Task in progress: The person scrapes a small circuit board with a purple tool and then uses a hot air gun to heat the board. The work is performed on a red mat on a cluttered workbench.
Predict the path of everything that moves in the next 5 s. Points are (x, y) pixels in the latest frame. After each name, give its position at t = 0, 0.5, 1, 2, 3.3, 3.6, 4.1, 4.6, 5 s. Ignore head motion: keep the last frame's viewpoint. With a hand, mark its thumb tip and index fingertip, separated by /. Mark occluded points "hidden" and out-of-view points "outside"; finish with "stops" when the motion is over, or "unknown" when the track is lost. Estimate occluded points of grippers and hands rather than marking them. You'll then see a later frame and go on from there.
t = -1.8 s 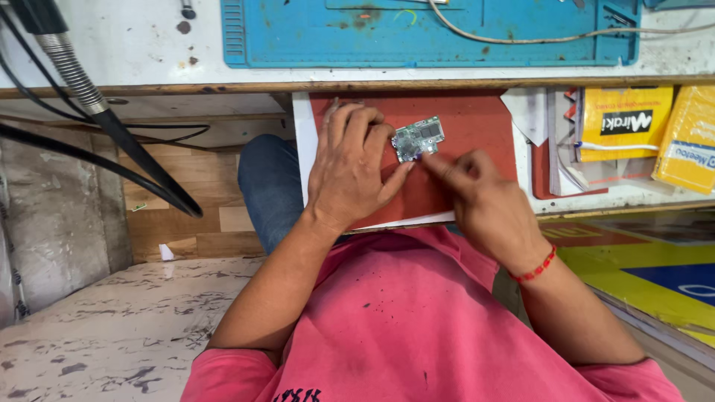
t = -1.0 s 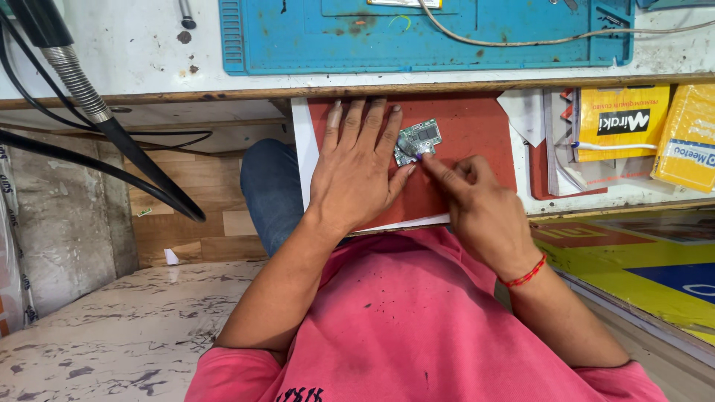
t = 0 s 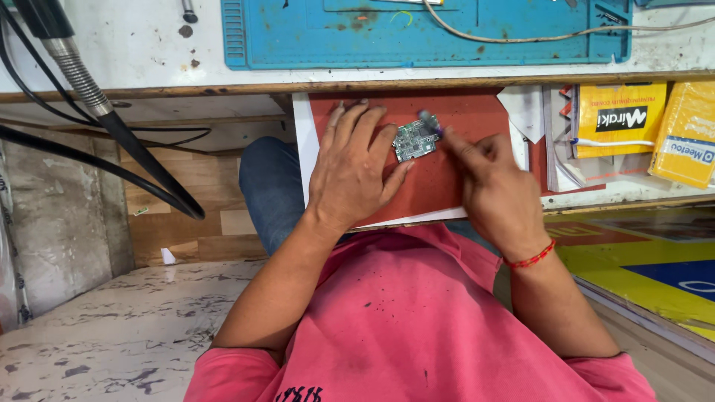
small purple-handled brush: (433, 124) (427, 127) (426, 129) (422, 143) (430, 125) (432, 135) (427, 143) (432, 144) (430, 138)
right hand: (467, 170)/(444, 139) (466, 173)/(444, 142) (462, 176)/(440, 141) (464, 179)/(437, 149) (471, 172)/(447, 138) (472, 183)/(446, 145) (466, 183)/(441, 149) (474, 188)/(447, 151) (460, 175)/(440, 140)

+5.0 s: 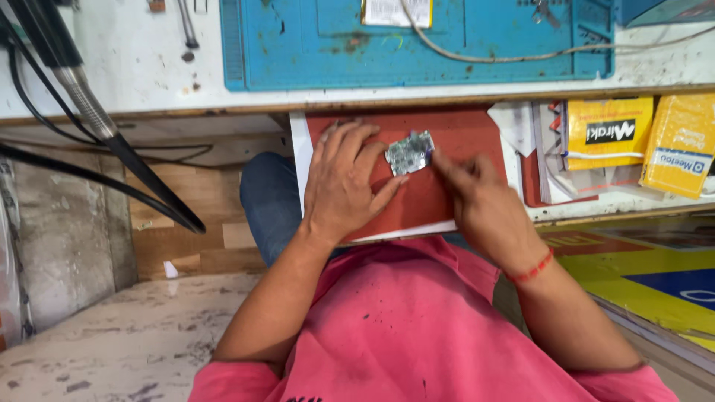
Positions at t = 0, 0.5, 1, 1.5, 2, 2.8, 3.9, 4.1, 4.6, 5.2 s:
small purple-handled brush: (422, 147) (411, 156) (409, 159) (402, 164) (408, 158) (408, 156) (416, 155) (405, 164) (409, 161) (429, 132)
right hand: (452, 182)/(432, 149) (454, 193)/(427, 160) (456, 192)/(422, 163) (448, 194)/(416, 167) (450, 189)/(422, 162) (454, 195)/(423, 161) (460, 195)/(428, 158) (447, 191)/(417, 164) (449, 192)/(422, 161) (460, 175)/(442, 146)

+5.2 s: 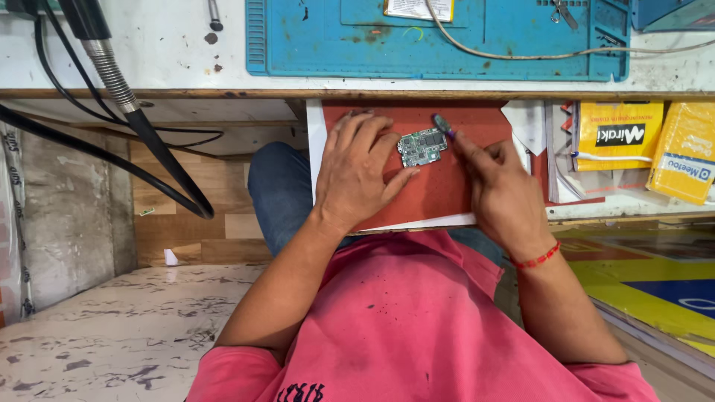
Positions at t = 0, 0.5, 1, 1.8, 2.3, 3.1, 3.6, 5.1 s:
small purple-handled brush: (445, 127) (440, 129) (439, 133) (435, 145) (436, 147) (421, 157) (417, 161) (438, 133)
right hand: (473, 173)/(456, 143) (472, 173)/(454, 142) (472, 177)/(453, 145) (473, 186)/(447, 152) (472, 186)/(448, 154) (461, 189)/(438, 160) (460, 193)/(435, 163) (467, 173)/(451, 145)

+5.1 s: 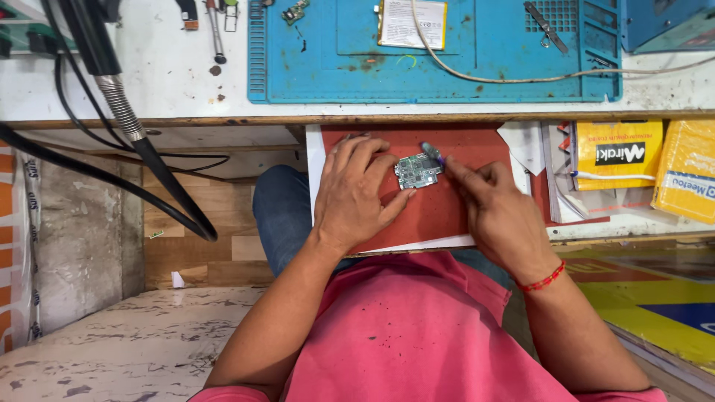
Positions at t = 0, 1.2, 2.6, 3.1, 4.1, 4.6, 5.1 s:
small purple-handled brush: (435, 154) (425, 172) (414, 178) (425, 175) (422, 171) (419, 178) (419, 180)
right hand: (465, 193)/(448, 165) (462, 208)/(440, 176) (455, 213)/(430, 182) (460, 198)/(436, 171) (461, 204)/(440, 172) stops

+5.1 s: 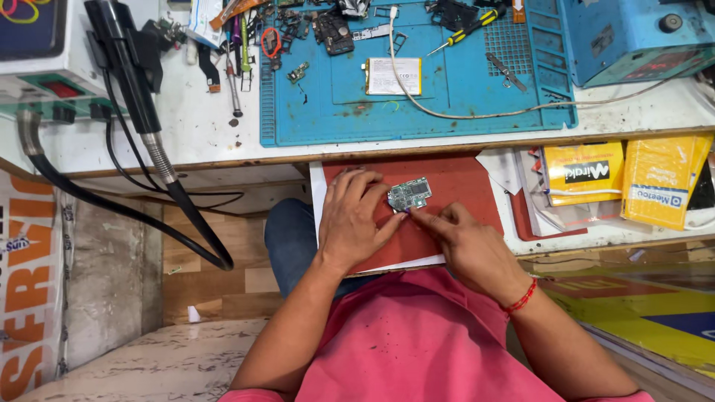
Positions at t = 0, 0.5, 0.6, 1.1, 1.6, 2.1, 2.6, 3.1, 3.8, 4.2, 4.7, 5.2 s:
small purple-handled brush: (403, 205) (405, 206) (422, 181) (418, 185) (400, 203) (400, 207) (409, 205) (410, 202) (404, 209) (414, 198) (418, 194) (416, 190)

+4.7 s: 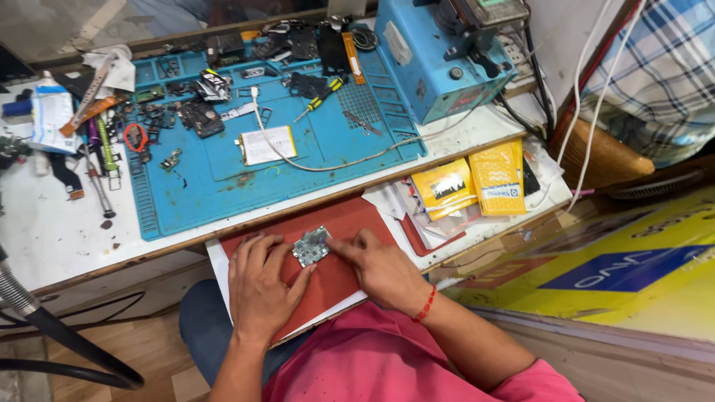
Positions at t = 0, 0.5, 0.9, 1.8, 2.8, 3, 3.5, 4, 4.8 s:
small purple-handled brush: (320, 238) (317, 235) (313, 230) (310, 253) (317, 238) (319, 254) (308, 251) (315, 235) (308, 253)
right hand: (354, 259)/(329, 238) (358, 261)/(329, 240) (350, 263)/(321, 241) (347, 267)/(318, 248) (353, 257)/(329, 242) (360, 270)/(332, 255) (351, 267)/(317, 249) (357, 257)/(327, 240) (351, 270)/(318, 255)

